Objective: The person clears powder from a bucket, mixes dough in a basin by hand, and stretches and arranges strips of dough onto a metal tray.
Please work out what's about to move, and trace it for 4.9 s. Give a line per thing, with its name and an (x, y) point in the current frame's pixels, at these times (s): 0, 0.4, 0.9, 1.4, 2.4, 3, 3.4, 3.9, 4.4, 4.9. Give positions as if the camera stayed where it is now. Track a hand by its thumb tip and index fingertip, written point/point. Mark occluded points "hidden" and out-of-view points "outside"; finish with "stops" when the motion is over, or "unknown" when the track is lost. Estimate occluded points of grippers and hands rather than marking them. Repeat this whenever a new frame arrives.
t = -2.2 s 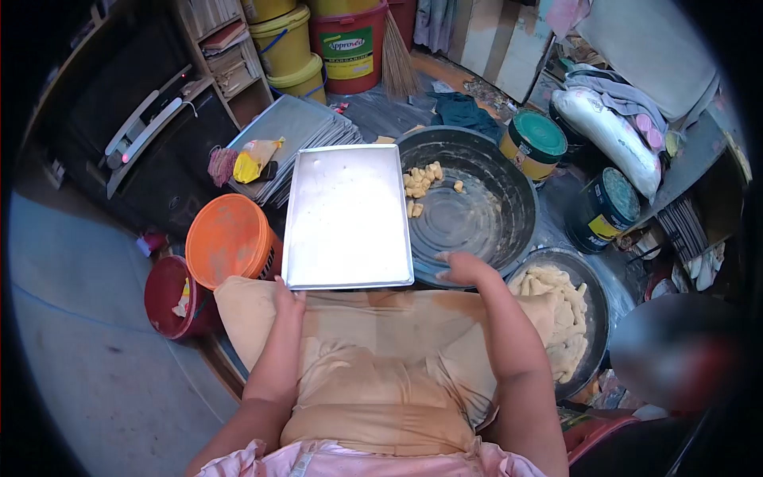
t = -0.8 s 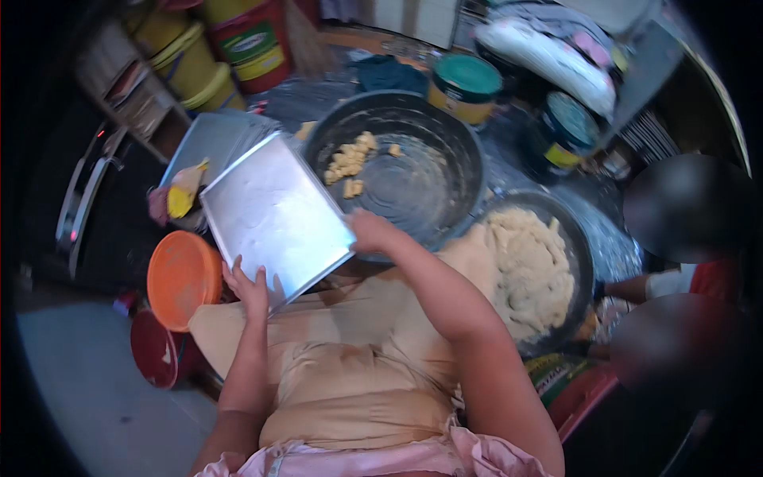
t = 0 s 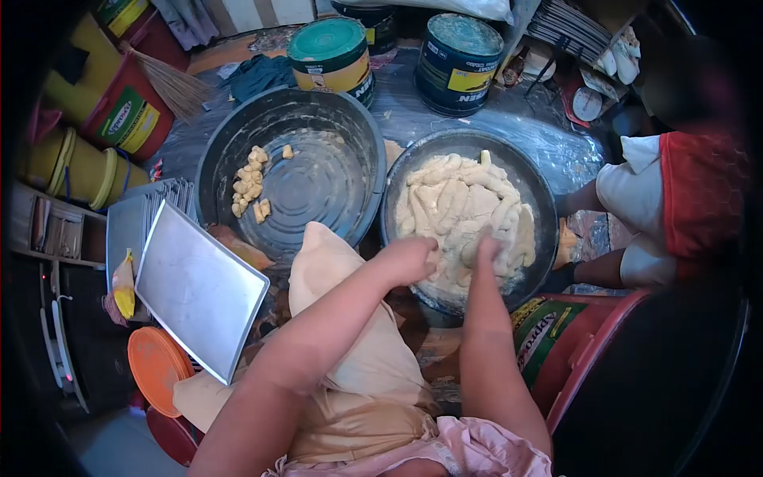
long dough strip: hidden (485, 225) (505, 223) (472, 201) (478, 200) (494, 217) (477, 200) (455, 195) (472, 221) (464, 209)
left hand: (432, 272)/(430, 251) (445, 274)/(440, 255) (436, 274)/(430, 259) (437, 275)/(431, 260) (434, 273)/(428, 258) (422, 273)/(416, 257) (426, 272)/(420, 257) (432, 270)/(428, 254) stops
right hand: (483, 226)/(502, 238) (470, 239)/(486, 237) (522, 200)/(511, 184) (435, 240)/(464, 226) (457, 242)/(474, 223) (506, 262)/(501, 258) (476, 218)/(494, 203) (448, 216)/(441, 202) (425, 225)/(419, 209) (472, 193)/(463, 189)

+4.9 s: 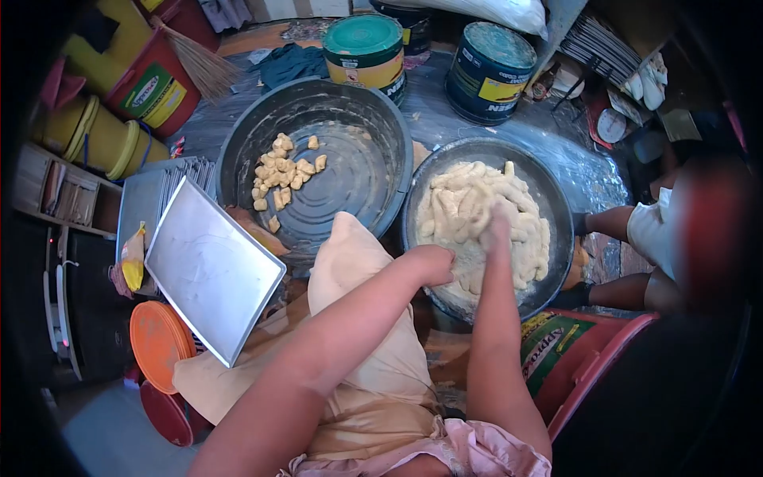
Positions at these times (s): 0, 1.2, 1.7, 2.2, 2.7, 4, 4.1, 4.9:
long dough strip: (485, 217) (453, 195) (211, 214) (197, 324) (181, 311) (166, 319) (169, 321) (184, 320)
left hand: (452, 282)/(447, 264) (420, 128)/(447, 143) (130, 176)/(149, 176) (174, 269)/(171, 273) (149, 268)/(146, 270) (202, 334)/(198, 322) (207, 344)/(207, 339) (195, 334)/(194, 329)
right hand: (495, 203)/(487, 197) (436, 257)/(445, 240) (368, 191)/(369, 165) (235, 361)/(226, 346) (207, 352)/(197, 341) (216, 379)/(195, 366) (218, 370)/(203, 358) (220, 345)/(211, 327)

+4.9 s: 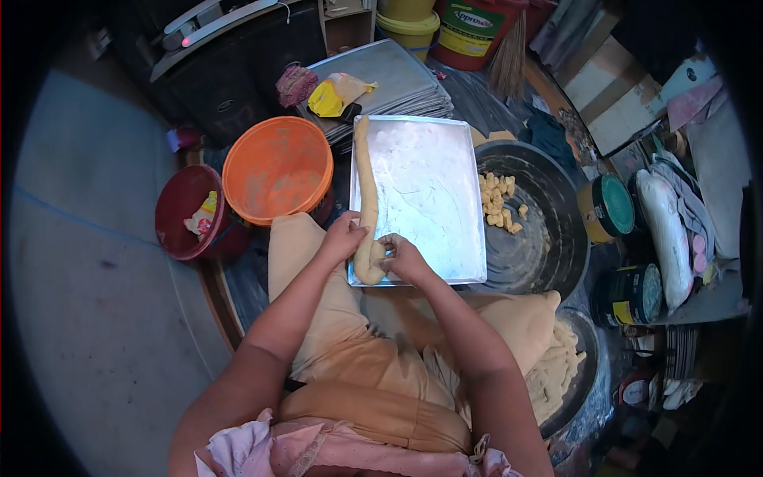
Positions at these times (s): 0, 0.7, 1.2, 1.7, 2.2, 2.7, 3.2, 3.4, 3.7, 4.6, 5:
short dough strip: hidden hidden hidden hidden (548, 364) (572, 377) (567, 375) (580, 382) (581, 373) (587, 309) (407, 187)
left hand: (368, 231)/(362, 222) (375, 204)/(381, 186) (399, 219)/(405, 201) (585, 349)/(600, 340) (547, 371)/(549, 361) (552, 379)/(554, 367) (557, 373)/(570, 357) (571, 387)/(584, 370) (578, 382)/(582, 370) (582, 284)/(585, 277) (414, 147)/(420, 140)
right hand: (378, 265)/(380, 242) (378, 262)/(379, 239) (414, 255)/(415, 227) (557, 346)/(567, 342) (543, 357)/(554, 364) (573, 379)/(577, 377) (577, 385)/(572, 372) (595, 389)/(592, 374) (591, 381)/(588, 367) (622, 333)/(621, 332) (414, 232)/(410, 222)

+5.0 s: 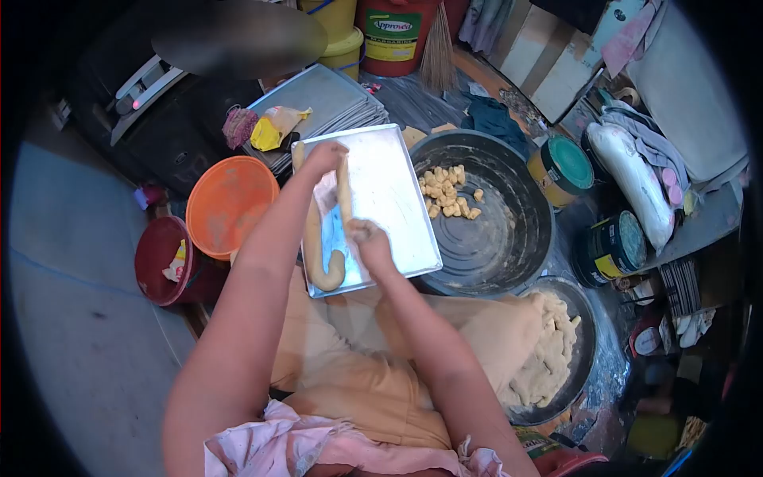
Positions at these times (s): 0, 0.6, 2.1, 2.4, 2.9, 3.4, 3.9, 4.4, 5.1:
short dough strip: (345, 196) (325, 218) stops
medium dough strip: hidden hidden hidden (521, 370) (590, 368) (547, 340) (555, 340) (584, 342) (582, 266)
left hand: (344, 158)/(348, 151) (328, 187)/(322, 170) (559, 331)/(559, 311) (557, 344)/(556, 329) (553, 348)/(552, 334) (548, 347)/(548, 331) (542, 344)/(545, 328) (579, 347)/(583, 332) (638, 201)/(627, 203)
right hand: (354, 235)/(350, 226) (333, 246)/(342, 235) (525, 362)/(540, 352) (509, 378)/(522, 374) (598, 367)/(594, 360) (546, 346)/(546, 358) (541, 346)/(547, 344) (589, 349)/(596, 341) (533, 339)/(529, 341)

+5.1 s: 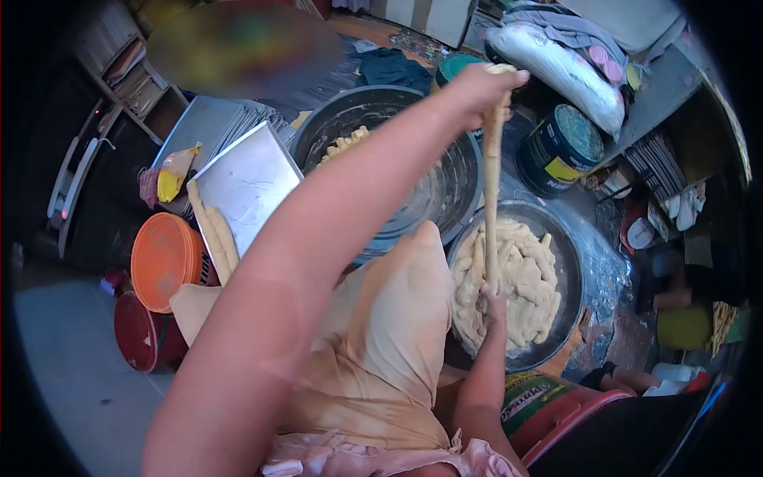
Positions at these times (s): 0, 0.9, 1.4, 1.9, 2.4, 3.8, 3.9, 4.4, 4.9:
medium dough strip: (491, 185) (184, 153) (198, 169) (213, 180) (207, 188) stops
left hand: (527, 74)/(514, 85) (141, 120)/(146, 127) (218, 186)/(219, 176) (200, 168)/(202, 161) (197, 185)/(186, 187) (262, 209)/(265, 191) (303, 189)/(309, 170) (487, 268)/(486, 253) (496, 285)/(491, 272)
right hand: (485, 282)/(483, 285) (200, 185)/(208, 174) (220, 197)/(221, 198) (223, 205)/(229, 194) (216, 212)/(215, 193) (270, 246)/(270, 221) (309, 217)/(313, 193) (512, 262)/(520, 258) (481, 262)/(492, 259)

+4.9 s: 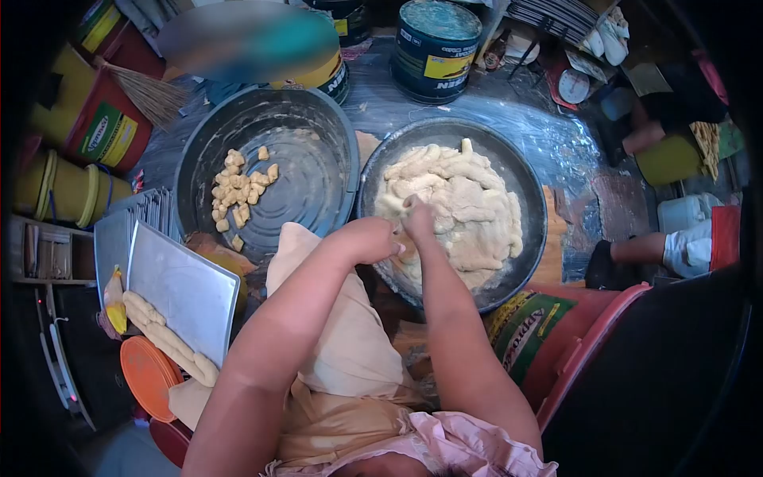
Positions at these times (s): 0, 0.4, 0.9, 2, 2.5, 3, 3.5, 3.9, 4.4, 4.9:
short dough strip: hidden hidden (461, 227) (435, 203) (445, 183) (428, 218) (381, 206) (158, 302) (183, 346) (187, 350)
left hand: (400, 251)/(392, 234) (410, 252)/(404, 235) (411, 253)/(404, 233) (422, 229)/(403, 222) (445, 182)/(426, 163) (410, 171)/(453, 175) (353, 158)/(350, 155) (102, 246)/(125, 253) (160, 327)/(156, 321) (163, 318)/(160, 309)
right hand: (399, 214)/(410, 203) (453, 276)/(453, 271) (468, 222)/(474, 208) (452, 203)/(434, 194) (440, 239)/(447, 227) (437, 177)/(461, 151) (401, 245)/(404, 237) (187, 337)/(173, 305) (215, 367)/(199, 348) (200, 358)/(183, 334)

